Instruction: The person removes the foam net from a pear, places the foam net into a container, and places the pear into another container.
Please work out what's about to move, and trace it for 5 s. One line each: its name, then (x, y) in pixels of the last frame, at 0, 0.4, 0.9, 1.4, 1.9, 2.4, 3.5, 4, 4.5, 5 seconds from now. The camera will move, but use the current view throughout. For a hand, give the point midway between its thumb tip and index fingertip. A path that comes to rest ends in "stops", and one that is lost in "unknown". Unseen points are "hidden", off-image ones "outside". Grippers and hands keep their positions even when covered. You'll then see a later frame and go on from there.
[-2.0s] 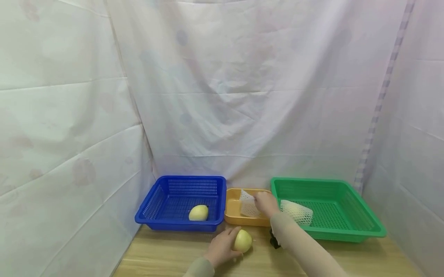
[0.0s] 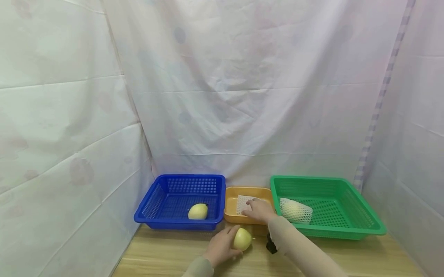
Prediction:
right hand: (245, 210) (243, 209) (243, 211) (243, 209) (251, 206) (268, 213) (282, 227) stops

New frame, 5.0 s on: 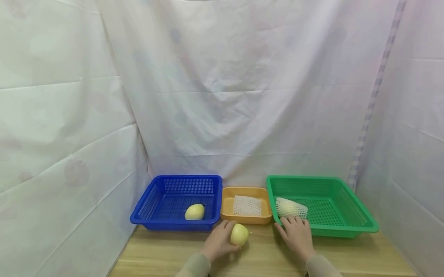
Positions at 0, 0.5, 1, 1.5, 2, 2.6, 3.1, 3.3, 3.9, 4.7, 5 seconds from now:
yellow pear: (239, 235) (241, 232) (243, 224) (244, 217) (239, 207) (227, 199) (218, 194) (212, 193) (199, 195) (183, 196) (180, 198)
left hand: (239, 237) (241, 233) (242, 226) (243, 219) (238, 209) (227, 200) (217, 194) (212, 194) (198, 196) (182, 198) (179, 201)

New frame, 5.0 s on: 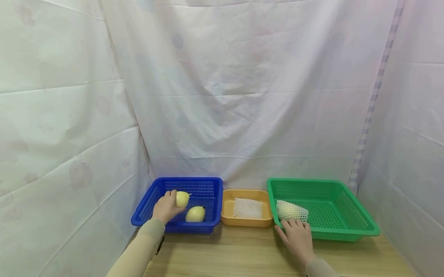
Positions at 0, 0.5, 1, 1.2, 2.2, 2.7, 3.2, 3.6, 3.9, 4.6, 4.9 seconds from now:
yellow pear: (180, 199) (177, 204) (177, 209) (178, 211) (177, 215) (178, 215) (179, 214) (175, 215) stops
left hand: (179, 203) (175, 208) (176, 214) (177, 216) (177, 219) (177, 220) (176, 220) (184, 206) (201, 205) (217, 225) (217, 227)

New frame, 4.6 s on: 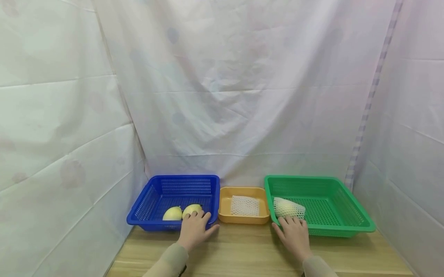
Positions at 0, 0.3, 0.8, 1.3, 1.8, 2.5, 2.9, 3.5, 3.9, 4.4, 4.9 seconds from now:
right hand: (277, 227) (277, 227) (277, 227) (276, 225) (279, 208) (281, 196) (280, 199) (282, 204) (282, 207) (283, 210) (284, 211)

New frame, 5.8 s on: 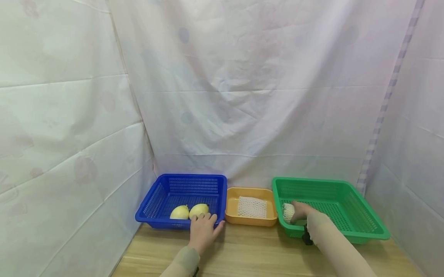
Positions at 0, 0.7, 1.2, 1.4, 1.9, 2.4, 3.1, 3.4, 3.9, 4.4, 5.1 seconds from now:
pear wrapped in white foam net: (295, 214) (297, 212) (299, 211) (299, 210) (301, 207) (302, 205) (299, 204) (296, 204) (292, 206) (285, 206) (273, 211)
right hand: (291, 215) (296, 213) (298, 210) (298, 210) (300, 207) (301, 205) (298, 204) (295, 205) (290, 206) (283, 206) (269, 210)

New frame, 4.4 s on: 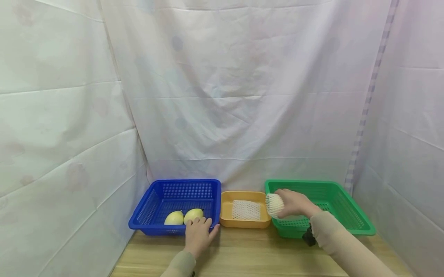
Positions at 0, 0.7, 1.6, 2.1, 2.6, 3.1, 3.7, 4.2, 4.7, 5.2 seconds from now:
pear wrapped in white foam net: (278, 206) (267, 211) (251, 229) (248, 238) (250, 246) stops
left hand: (214, 229) (214, 229) (214, 229) (214, 229) (214, 228) (214, 229) (214, 228) (216, 223) (227, 223) (239, 239)
right hand: (277, 206) (263, 210) (249, 229) (247, 239) (248, 248) stops

